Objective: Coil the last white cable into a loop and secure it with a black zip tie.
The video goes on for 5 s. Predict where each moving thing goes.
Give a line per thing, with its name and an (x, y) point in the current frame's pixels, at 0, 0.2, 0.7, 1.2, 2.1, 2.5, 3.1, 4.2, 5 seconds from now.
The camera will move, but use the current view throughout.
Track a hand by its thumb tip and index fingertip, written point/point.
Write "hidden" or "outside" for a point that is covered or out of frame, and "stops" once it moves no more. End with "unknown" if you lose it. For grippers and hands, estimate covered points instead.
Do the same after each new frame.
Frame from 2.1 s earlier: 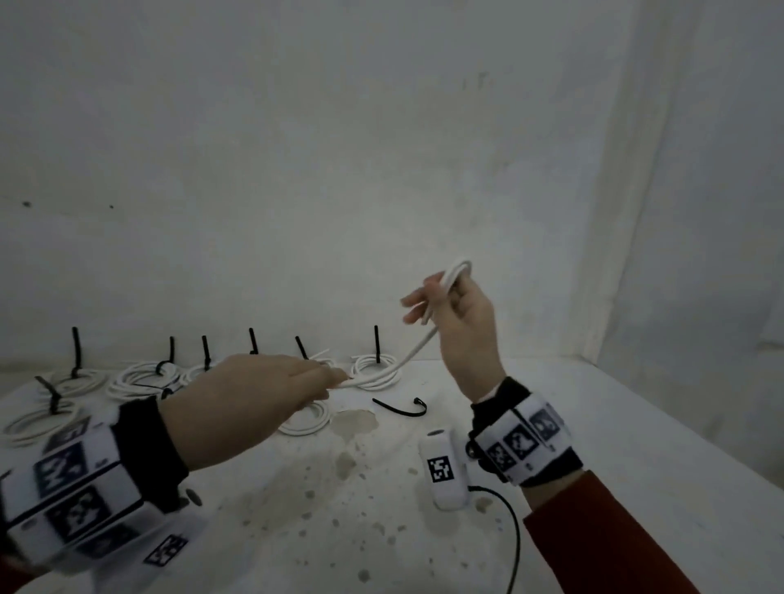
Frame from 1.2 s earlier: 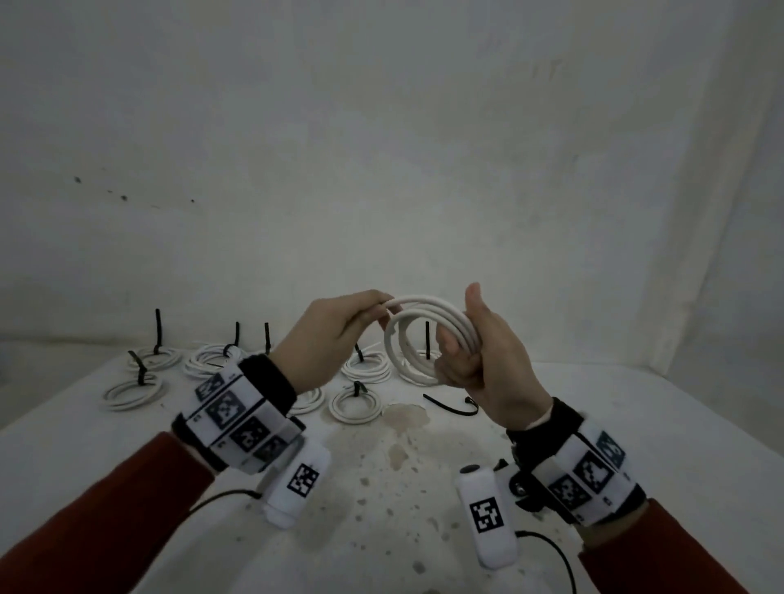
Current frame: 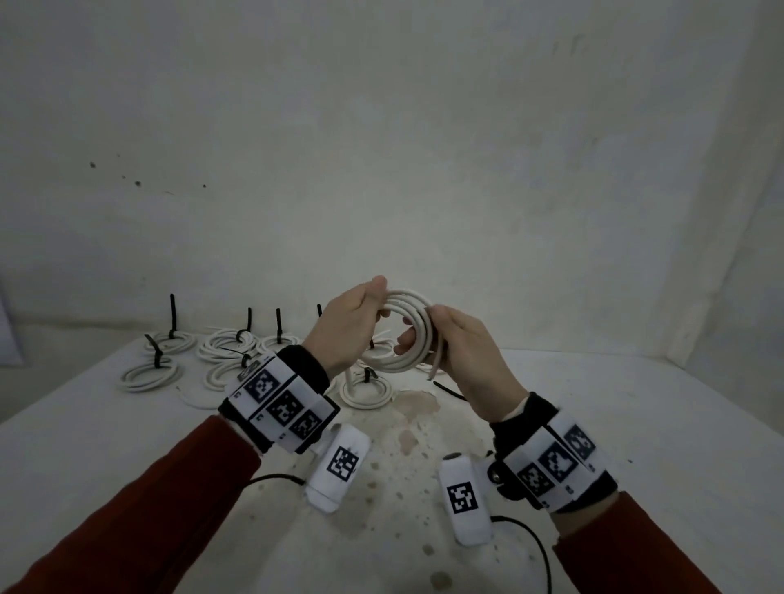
white cable: (398, 331) (395, 333) (398, 333) (400, 343) (402, 331) (408, 355) (385, 318) (399, 347) (392, 352)
left hand: (381, 276)/(387, 312) (380, 278)/(385, 310) (386, 283)/(387, 313) (386, 294)/(390, 321) (368, 304)/(386, 318) (406, 340)/(408, 326) (357, 295)/(369, 314) (376, 321)/(379, 342) (367, 330)/(368, 348)
right hand: (434, 305)/(405, 326) (427, 311)/(407, 321) (434, 318)/(414, 330) (416, 338)/(403, 348) (434, 315)/(412, 322) (417, 314)/(425, 313) (456, 336)/(458, 337) (423, 358)/(412, 345) (424, 335)/(413, 341)

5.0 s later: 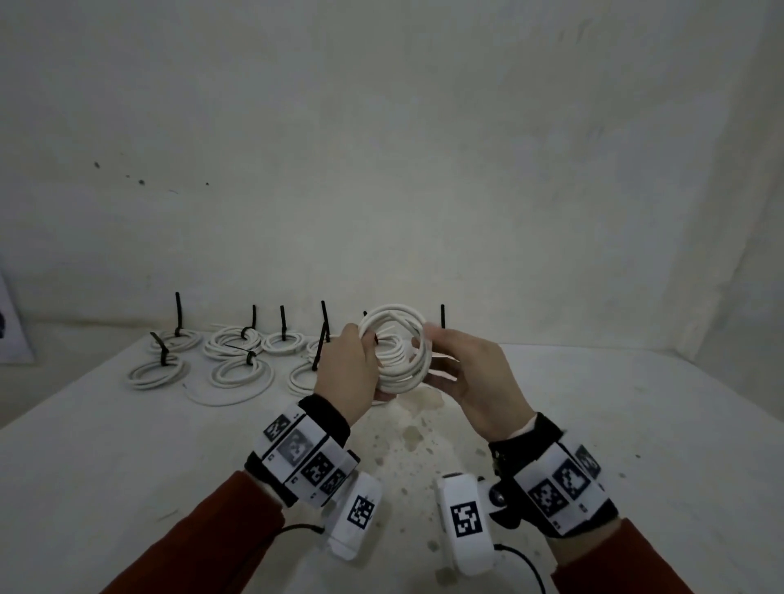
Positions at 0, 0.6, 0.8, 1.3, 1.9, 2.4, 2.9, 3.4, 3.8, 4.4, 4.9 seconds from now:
white cable: (394, 348) (420, 376) (415, 385) (372, 387) (376, 370) (371, 353) (384, 368) (391, 388) (389, 397) (396, 399) (397, 395)
black zip tie: (463, 391) (463, 391) (463, 391) (463, 391) (459, 381) (394, 375) (396, 345) (402, 341) (404, 342) (410, 358) (408, 351)
left hand: (370, 326)/(371, 344) (401, 319)/(402, 340) (414, 331)/(401, 351) (378, 349)/(368, 361) (372, 335)/(365, 349) (368, 315)/(361, 325) (393, 334)/(385, 338) (407, 363)/(394, 366) (399, 364)/(388, 367) (404, 372)/(393, 372) (400, 366)/(393, 366)
right hand: (427, 331)/(416, 337) (430, 345)/(436, 343) (424, 351)/(432, 357) (483, 358)/(487, 365) (480, 375)/(489, 378) (415, 368)/(419, 362) (406, 340)/(414, 341) (407, 346)/(417, 350) (416, 337)/(423, 324) (413, 355)/(414, 349) (414, 344)/(414, 337)

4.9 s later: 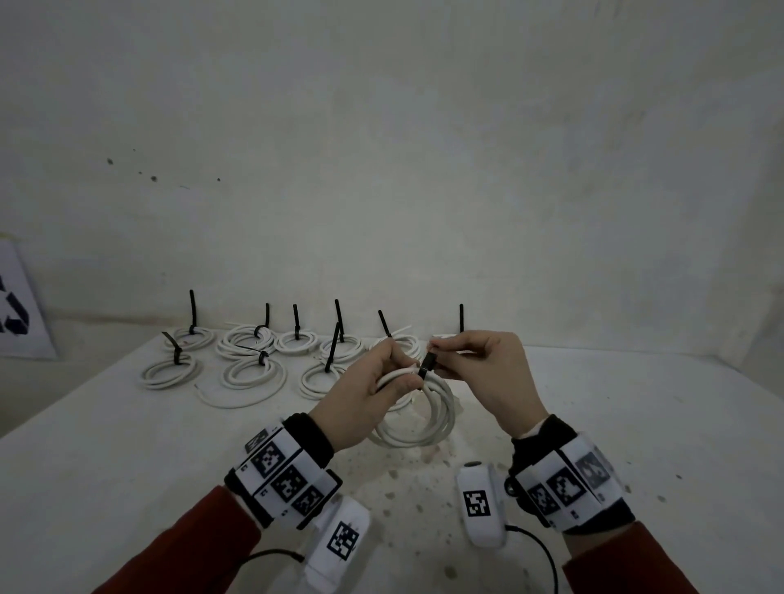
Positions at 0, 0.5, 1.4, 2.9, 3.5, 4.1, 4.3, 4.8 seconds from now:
white cable: (413, 408) (412, 405) (396, 405) (411, 426) (413, 439) (407, 413) stops
black zip tie: (426, 365) (422, 359) (417, 360) (441, 359) (431, 380) (422, 355) (423, 355) (418, 350)
left hand: (417, 376)/(409, 376) (415, 369)/(405, 370) (407, 371)/(395, 373) (412, 366)/(402, 376) (423, 367)/(405, 388) (421, 359)/(408, 371) (421, 358)/(408, 372) (414, 354)/(405, 369)
right hand: (433, 351)/(432, 344) (430, 360)/(430, 354) (430, 341)/(427, 348) (451, 337)/(452, 333) (440, 369)/(445, 364) (433, 351)/(428, 343) (432, 347)/(425, 336) (431, 343)/(426, 334)

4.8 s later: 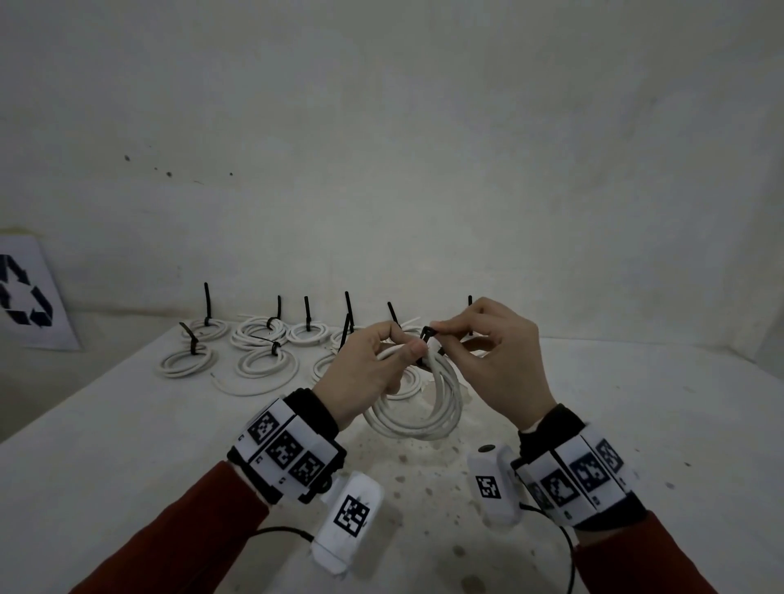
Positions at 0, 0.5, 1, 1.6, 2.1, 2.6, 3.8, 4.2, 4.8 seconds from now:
white cable: (413, 393) (411, 394) (402, 397) (400, 398) (400, 398) (382, 381) (377, 363) (389, 364) (420, 358)
black zip tie: (426, 337) (426, 337) (428, 354) (427, 349) (431, 351) (411, 347) (394, 340) (383, 334) (426, 314)
left hand: (423, 340)/(414, 355) (423, 341)/(413, 356) (424, 355)/(410, 360) (428, 356)/(414, 363) (433, 350)/(415, 363) (414, 354)/(396, 357) (387, 325)/(378, 331) (386, 323)/(386, 330) (380, 331)/(402, 337)
right hand: (439, 331)/(434, 322) (439, 332)/(434, 323) (430, 336)/(434, 337) (432, 331)/(435, 334) (434, 332)/(451, 319) (426, 333)/(440, 343) (397, 366)/(395, 372) (399, 359)/(408, 348) (443, 341)/(430, 340)

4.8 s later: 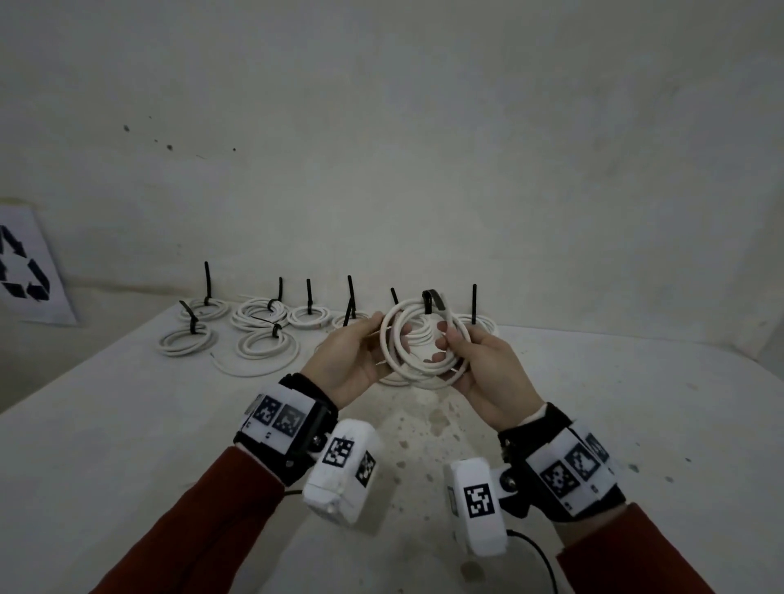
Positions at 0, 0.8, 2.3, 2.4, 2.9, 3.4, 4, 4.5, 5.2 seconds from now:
white cable: (424, 344) (421, 348) (421, 357) (423, 356) (428, 354) (420, 354) (421, 342) (417, 349) (431, 369)
left hand: (385, 315)/(407, 322) (386, 324)/(398, 313) (393, 333)/(411, 346) (395, 321)/(414, 344) (403, 319)/(421, 338) (396, 318)/(413, 336) (416, 355)/(421, 352) (406, 352)/(413, 339) (406, 315)/(408, 353)
right hand: (448, 328)/(435, 326) (455, 312)/(433, 326) (451, 315)/(434, 328) (453, 310)/(437, 326) (455, 302)/(442, 327) (445, 315)/(431, 322) (454, 310)/(448, 317) (451, 318)/(429, 330) (450, 311)/(463, 330)

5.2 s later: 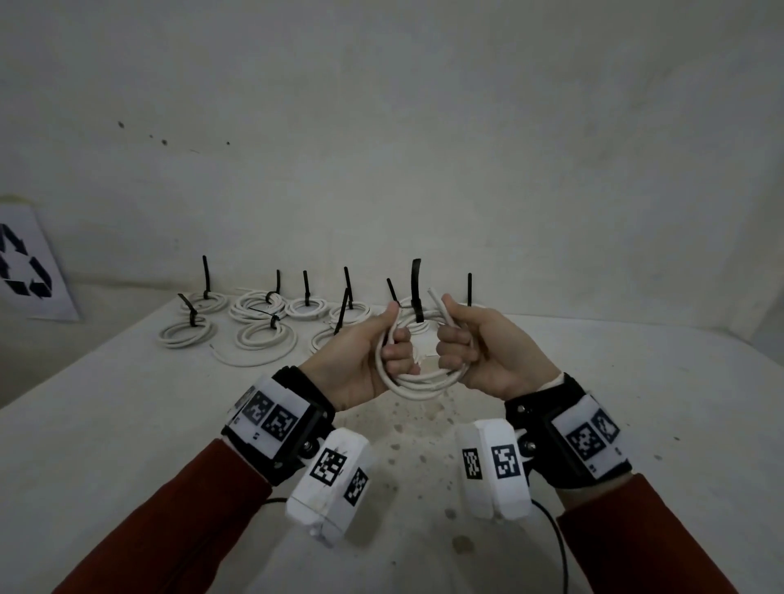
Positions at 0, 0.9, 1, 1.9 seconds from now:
white cable: (421, 353) (456, 351) (457, 356) (456, 361)
black zip tie: (415, 291) (464, 310) (463, 317) (455, 323)
left hand: (396, 300)/(398, 336) (439, 359)/(435, 353) (443, 360)/(436, 358) (451, 362)/(430, 367)
right hand: (441, 296)/(453, 314) (476, 360)/(471, 352) (476, 363)/(475, 359) (467, 357)/(478, 359)

